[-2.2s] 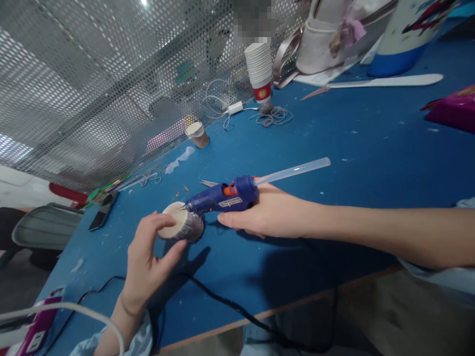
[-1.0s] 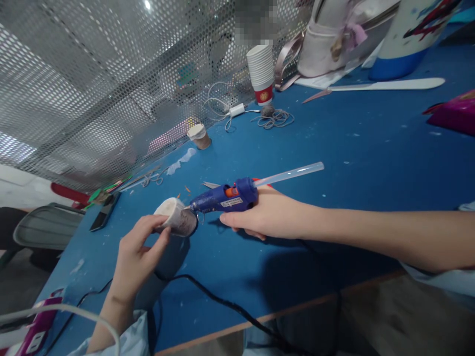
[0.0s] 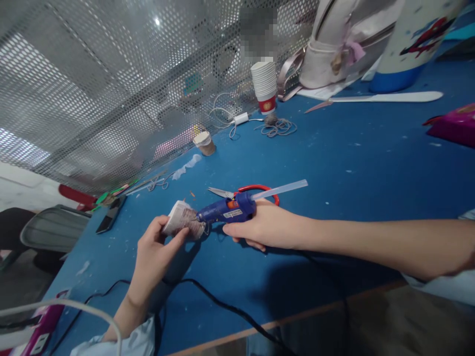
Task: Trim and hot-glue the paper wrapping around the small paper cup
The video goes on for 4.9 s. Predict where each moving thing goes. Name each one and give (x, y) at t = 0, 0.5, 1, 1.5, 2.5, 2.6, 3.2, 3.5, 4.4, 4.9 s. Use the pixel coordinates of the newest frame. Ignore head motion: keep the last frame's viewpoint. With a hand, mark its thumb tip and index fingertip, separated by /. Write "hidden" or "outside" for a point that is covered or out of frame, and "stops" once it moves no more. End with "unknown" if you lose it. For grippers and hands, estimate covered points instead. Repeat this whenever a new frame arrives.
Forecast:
blue hot glue gun: (232, 209) (230, 212) (234, 192) (220, 196) (222, 195) (221, 196) (234, 228) (228, 231) stops
small paper cup with printed paper wrapping: (184, 222) (189, 222) (194, 223) (190, 215) stops
left hand: (186, 228)/(178, 227) (177, 222)/(179, 235) (174, 220)/(181, 228) (193, 232)/(196, 228) (204, 234)/(203, 227) (205, 233)/(202, 228) (186, 226)/(180, 220) (189, 228)/(183, 221) (190, 233)/(188, 223) (188, 232)/(186, 223)
right hand: (226, 233)/(239, 241) (226, 236)/(238, 243) (216, 217)/(224, 219) (209, 223)/(207, 209) (215, 227)/(212, 218) (214, 227)/(211, 219) (246, 243)/(246, 239) (237, 247)/(241, 243) (236, 245)/(244, 246) (235, 242)/(245, 242)

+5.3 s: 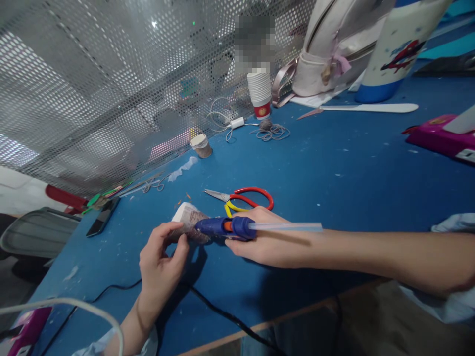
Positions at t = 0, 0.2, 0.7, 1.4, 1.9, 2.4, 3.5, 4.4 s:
blue hot glue gun: (226, 228) (225, 230) (225, 232) (228, 227) (234, 215) stops
left hand: (183, 234)/(181, 225) (184, 234)/(183, 225) (183, 234)/(184, 225) (174, 229)/(173, 222) (179, 224)/(181, 226) (188, 229)/(187, 231) (200, 237)/(193, 238) (205, 235)/(197, 236)
right hand: (231, 242)/(240, 242) (230, 242)/(240, 244) (231, 244)/(238, 246) (231, 246)/(244, 245) (229, 241)/(250, 247) (228, 239)/(249, 244) (228, 240)/(241, 242) (226, 240)/(240, 242)

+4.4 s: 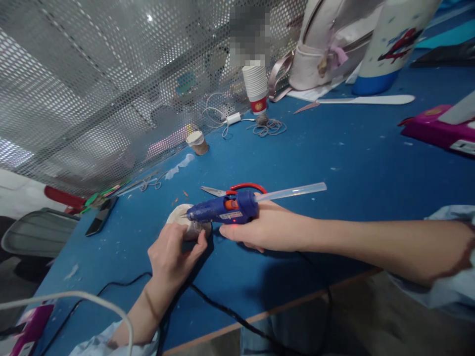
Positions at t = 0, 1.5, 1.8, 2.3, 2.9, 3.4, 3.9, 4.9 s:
blue hot glue gun: (228, 209) (234, 189) (230, 201) (223, 216) (224, 203) (216, 204) (216, 201) (216, 228)
small paper cup with printed paper wrapping: (186, 222) (172, 217) (177, 220) (177, 220) (187, 218) (188, 217) (190, 217) (181, 217)
left hand: (202, 232)/(194, 233) (162, 230)/(164, 224) (164, 226)/(165, 215) (174, 225)/(169, 218) (182, 227)/(172, 215) (197, 233)/(186, 230) (199, 232)/(197, 229) (174, 226)/(175, 222)
right hand: (222, 236)/(235, 237) (222, 211)/(237, 220) (222, 226)/(235, 231) (219, 239)/(233, 247) (208, 230)/(211, 224) (200, 227)/(205, 218) (204, 223)/(206, 221) (217, 247)/(220, 242)

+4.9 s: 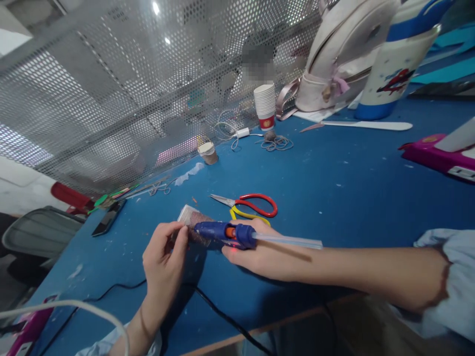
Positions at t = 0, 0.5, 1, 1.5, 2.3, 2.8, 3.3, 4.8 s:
blue hot glue gun: (227, 234) (226, 234) (226, 233) (226, 233) (226, 232) (227, 231) (233, 226) (231, 226)
left hand: (185, 230)/(186, 226) (185, 234)/(181, 226) (184, 233)/(179, 226) (185, 233)/(179, 226) (185, 233)/(180, 227) (183, 232)/(178, 227) (180, 225)/(175, 226) (199, 233)/(189, 235)
right hand: (227, 253)/(230, 249) (225, 249)/(235, 249) (226, 248)/(235, 249) (225, 248)/(236, 249) (224, 249)/(235, 249) (225, 245)/(237, 247) (225, 244)/(246, 251) (226, 246)/(239, 250)

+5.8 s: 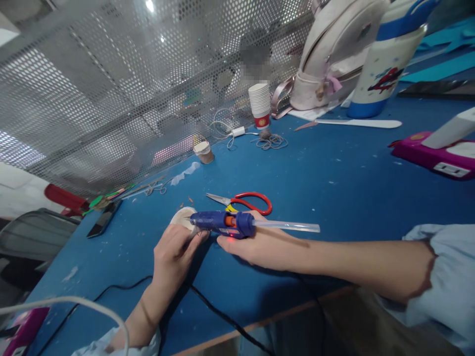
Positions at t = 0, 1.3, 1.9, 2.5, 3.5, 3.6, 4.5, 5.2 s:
blue hot glue gun: (227, 223) (226, 221) (228, 218) (228, 216) (237, 207) (236, 210) (231, 218) (231, 221)
left hand: (204, 232)/(197, 245) (195, 233)/(192, 223) (192, 235)/(198, 225) (210, 234)/(202, 223) (166, 229)/(176, 219) (171, 233)/(184, 225) (176, 226)/(180, 223) (175, 218)/(186, 229)
right hand: (220, 242)/(238, 245) (220, 239)/(237, 247) (219, 237)/(240, 245) (220, 236)/(241, 247) (224, 226)/(238, 236) (224, 229)/(237, 236) (222, 236)/(231, 241) (223, 241)/(227, 238)

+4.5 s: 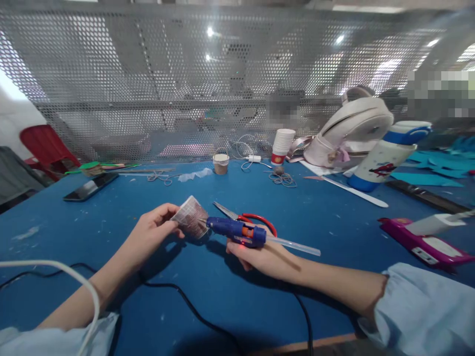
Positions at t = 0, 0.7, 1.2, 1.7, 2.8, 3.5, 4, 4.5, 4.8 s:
blue hot glue gun: (240, 232) (240, 236) (238, 239) (237, 239) stops
small paper cup with printed paper wrapping: (191, 219) (199, 226) (198, 224) stops
left hand: (182, 221)/(185, 219) (189, 213)/(192, 228) (192, 219)/(190, 231) stops

